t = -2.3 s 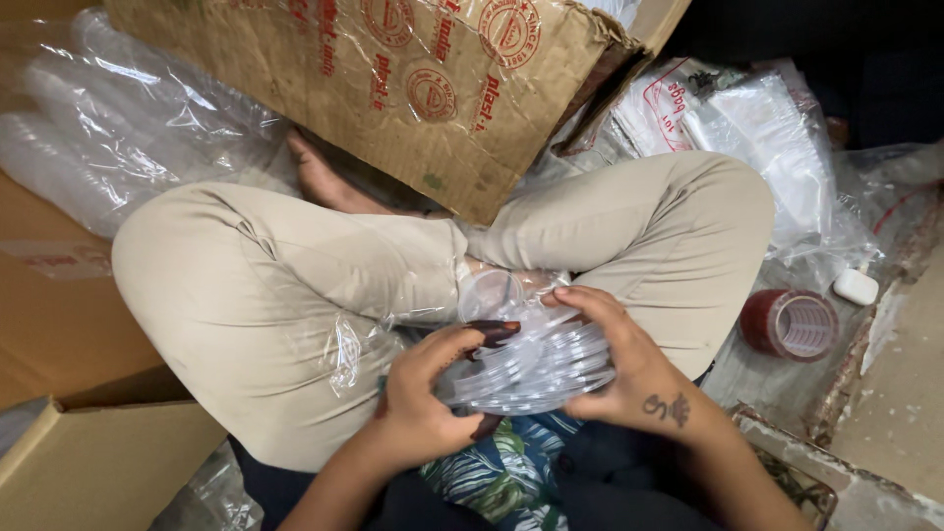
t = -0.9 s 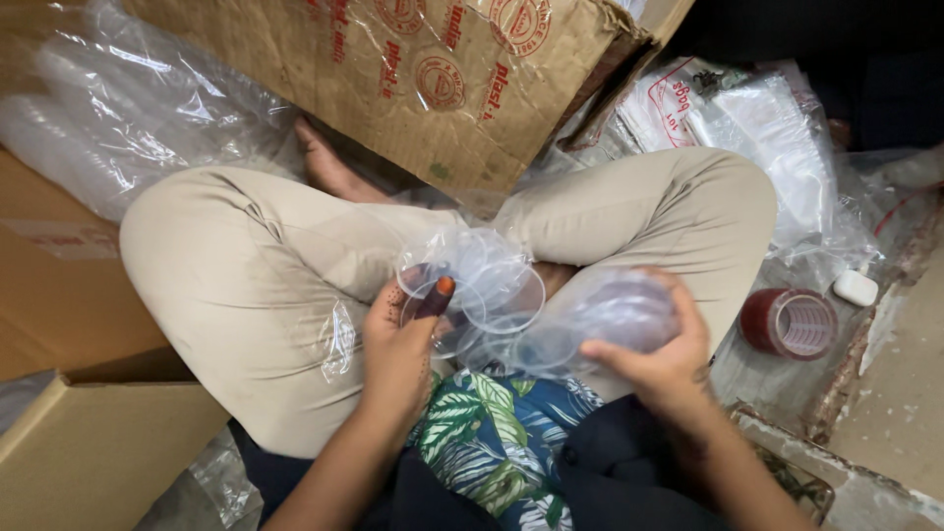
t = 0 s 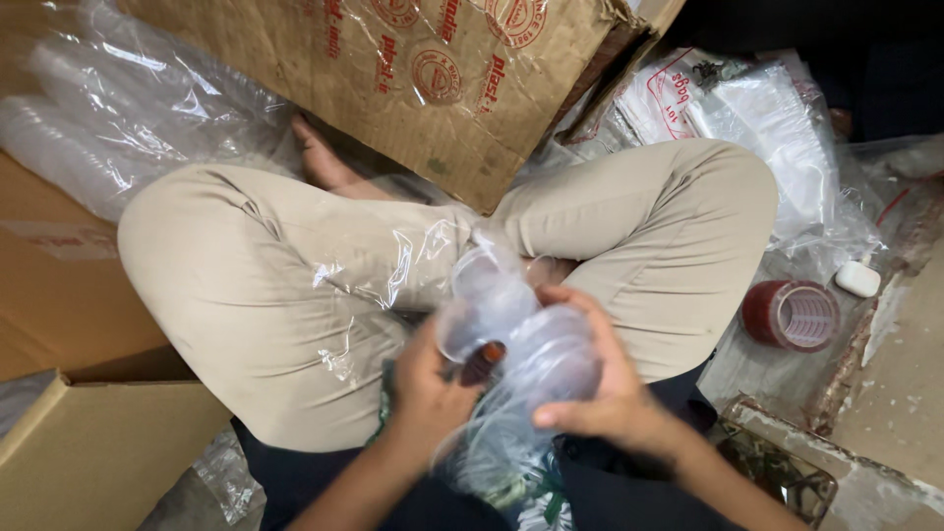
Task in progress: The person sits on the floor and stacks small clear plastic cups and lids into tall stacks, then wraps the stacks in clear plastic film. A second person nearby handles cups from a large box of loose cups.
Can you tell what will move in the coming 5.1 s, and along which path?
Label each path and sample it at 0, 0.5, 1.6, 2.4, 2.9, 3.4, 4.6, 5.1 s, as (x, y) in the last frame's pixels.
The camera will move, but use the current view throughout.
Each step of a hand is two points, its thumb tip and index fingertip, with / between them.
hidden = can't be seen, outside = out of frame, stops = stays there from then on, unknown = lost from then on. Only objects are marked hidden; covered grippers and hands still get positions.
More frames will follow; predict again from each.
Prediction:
stack of clear plastic lids: (531, 376) (528, 381) (518, 395) (522, 403) (506, 390) (500, 383) (321, 408) (300, 348)
left hand: (489, 342)/(470, 295) (475, 358)/(501, 283) (491, 445)/(475, 345) (521, 430)/(500, 342) (491, 373)/(487, 324) (506, 378)/(484, 341) (310, 523)/(216, 372) (280, 489)/(229, 345)
right hand: (547, 415)/(560, 293) (527, 449)/(563, 299) (519, 463)/(538, 332) (507, 460)/(562, 315) (513, 448)/(530, 320) (501, 435)/(524, 328) (345, 477)/(341, 306) (314, 424)/(291, 289)

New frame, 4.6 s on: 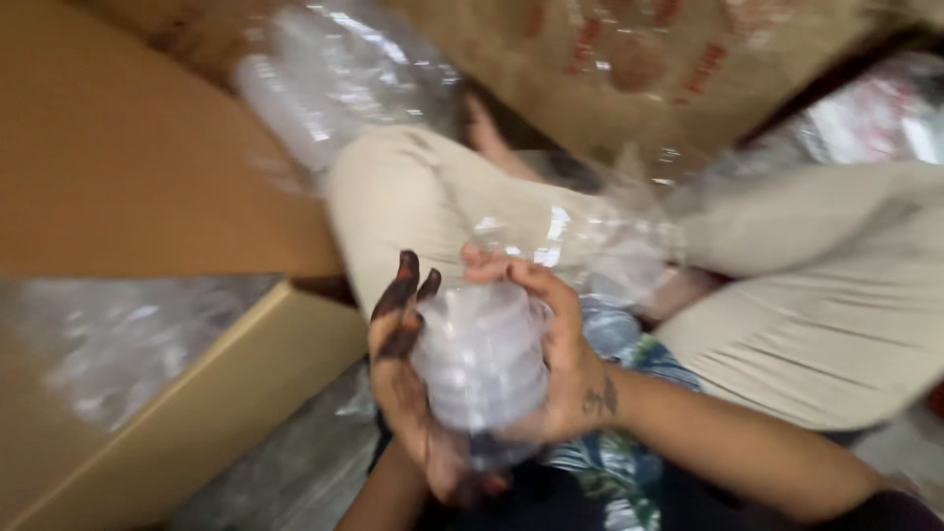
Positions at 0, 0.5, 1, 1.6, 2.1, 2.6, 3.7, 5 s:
stack of clear plastic lids: (484, 361) (457, 304) (522, 308) (936, 249) (910, 252) (905, 256) (857, 258) (820, 264)
empty clear plastic bag: (575, 236) (575, 236) (575, 236) (539, 243) (549, 231) (550, 196) hidden hidden
left hand: (465, 459)/(404, 307) (434, 422)/(397, 288) (381, 296)/(366, 207) (628, 331)/(637, 234) (670, 272)/(662, 252) (497, 221)/(492, 132) (397, 270)/(407, 273) (592, 372)/(558, 303)
right hand: (483, 429)/(524, 272) (450, 375)/(461, 249) (507, 363)/(548, 264) outside/(943, 194) (918, 295)/(903, 192) (910, 298)/(893, 199) (843, 293)/(850, 212) (809, 300)/(841, 217)

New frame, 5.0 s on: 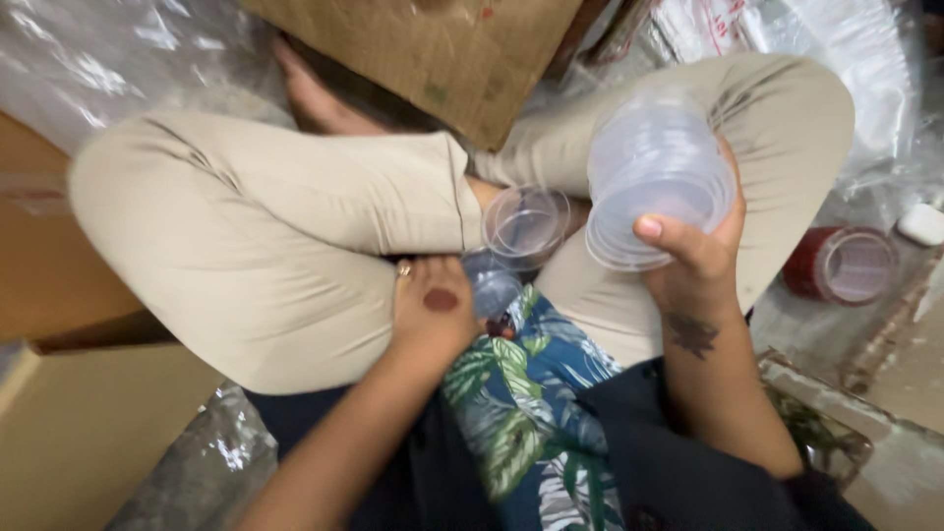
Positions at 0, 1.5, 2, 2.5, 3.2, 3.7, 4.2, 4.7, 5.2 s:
stack of clear plastic lids: (659, 180) (380, 398) (355, 416) (367, 412) (362, 396) (350, 385) (346, 405) (345, 400) (338, 401)
clear plastic lid: (494, 291) (341, 311) (329, 341) hidden hidden hidden hidden hidden hidden
left hand: (492, 328)/(445, 266) (329, 409)/(257, 341) (280, 379)/(318, 315) (287, 412)/(349, 350) (341, 404)/(321, 369) (424, 435)/(305, 325) (369, 483)/(367, 394) (374, 468)/(364, 383) (372, 458)/(343, 388)
right hand: (650, 221)/(674, 124) (410, 449)/(400, 322) (398, 472)/(348, 354) (402, 374)/(425, 252) (401, 463)/(343, 320) (394, 461)/(332, 292) (449, 356)/(381, 271) (458, 298)/(433, 270) (481, 309)/(472, 285)

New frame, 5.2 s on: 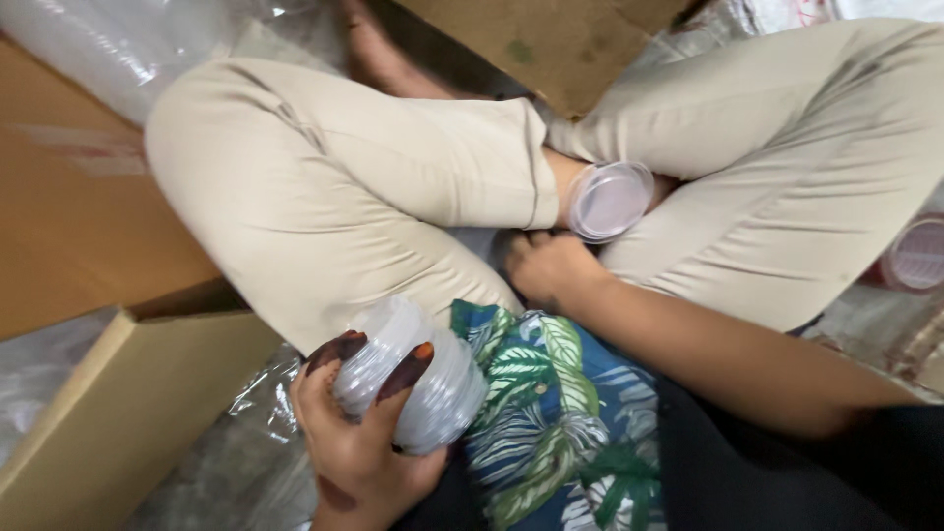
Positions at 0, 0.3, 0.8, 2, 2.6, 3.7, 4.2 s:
stack of clear plastic lids: (410, 376) (371, 378) (300, 393) (409, 363) (400, 376) (511, 153) outside
small bunch of clear lids: (611, 201) (597, 203) (595, 220) hidden hidden hidden hidden
left hand: (441, 435)/(422, 363) (423, 432)/(336, 369) (226, 388)/(248, 315) (449, 464)/(298, 274) outside/(291, 299) (501, 151)/(380, 71) outside
right hand: (530, 287)/(521, 262) (578, 257)/(610, 208) (583, 248)/(586, 184) (520, 500)/(437, 229) (490, 442)/(399, 288) (553, 275)/(517, 103) (776, 123)/outside

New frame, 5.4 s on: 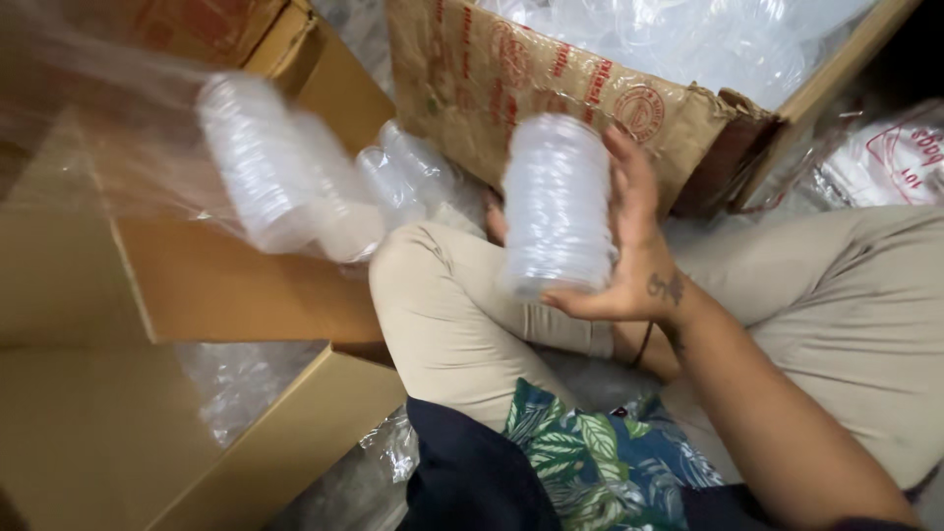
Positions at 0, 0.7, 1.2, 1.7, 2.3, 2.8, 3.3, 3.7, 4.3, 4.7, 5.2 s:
stack of clear plastic lids: (558, 207) (506, 283) (508, 287) (641, 211) (584, 238) (471, 455) (512, 456) (524, 468) stops
clear bag of stacked lids: (273, 170) (375, 271) (391, 272) (428, 119) (366, 201) (392, 221) stops
clear plastic lid: hidden hidden hidden hidden hidden hidden hidden (562, 411) (566, 401) (629, 337) (634, 321)
left hand: outside (209, 261)/(213, 243) (211, 251)/(213, 232) outside (225, 144)/(210, 120) (456, 390)/(487, 350) (547, 408)/(565, 365) (568, 444)/(586, 399) (572, 443)/(586, 389) (573, 429)/(582, 374) (581, 440)/(583, 369)
right hand: (550, 301)/(618, 131) (516, 372)/(547, 209) (521, 364)/(543, 200) (620, 293)/(756, 99) (570, 329)/(677, 155) (487, 520)/(477, 399) (579, 449)/(556, 411) (611, 455)/(600, 430) (602, 440)/(589, 400) (655, 332)/(644, 308) (593, 454)/(579, 400)

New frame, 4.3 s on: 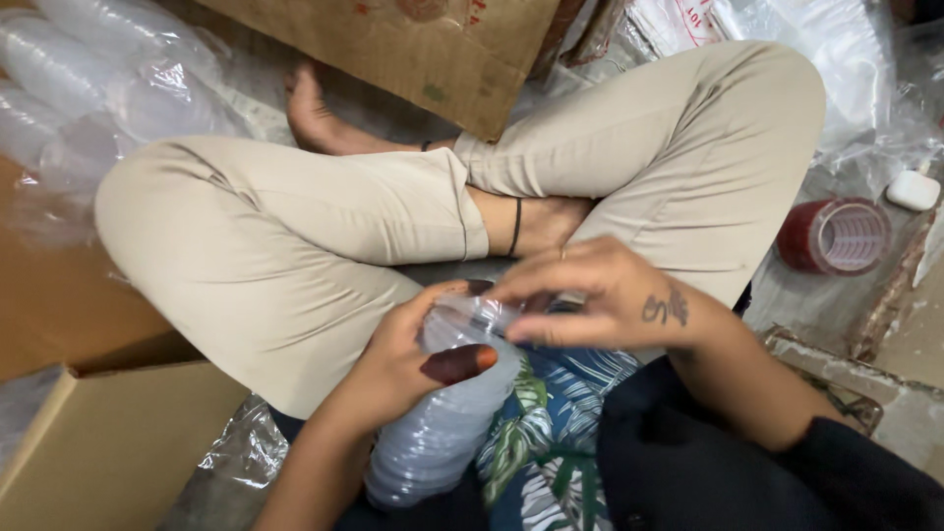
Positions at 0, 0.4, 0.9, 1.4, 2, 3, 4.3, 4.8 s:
clear plastic lid: (479, 314) (515, 221) (530, 199) stops
clear plastic lid: hidden hidden hidden hidden (510, 307) (552, 307) (529, 312) (559, 304)
left hand: (491, 357)/(481, 293) (485, 341)/(469, 279) (495, 350)/(469, 272) (505, 360)/(475, 272) (523, 363)/(479, 281) (521, 383)/(514, 349) (526, 401)/(457, 239) (534, 406)/(460, 237)
right hand: (526, 341)/(501, 304) (539, 208)/(522, 184) (520, 360)/(488, 308) (535, 347)/(507, 296) (546, 269)/(538, 226) (573, 312)/(556, 269) (538, 329)/(519, 287) (545, 342)/(523, 292)

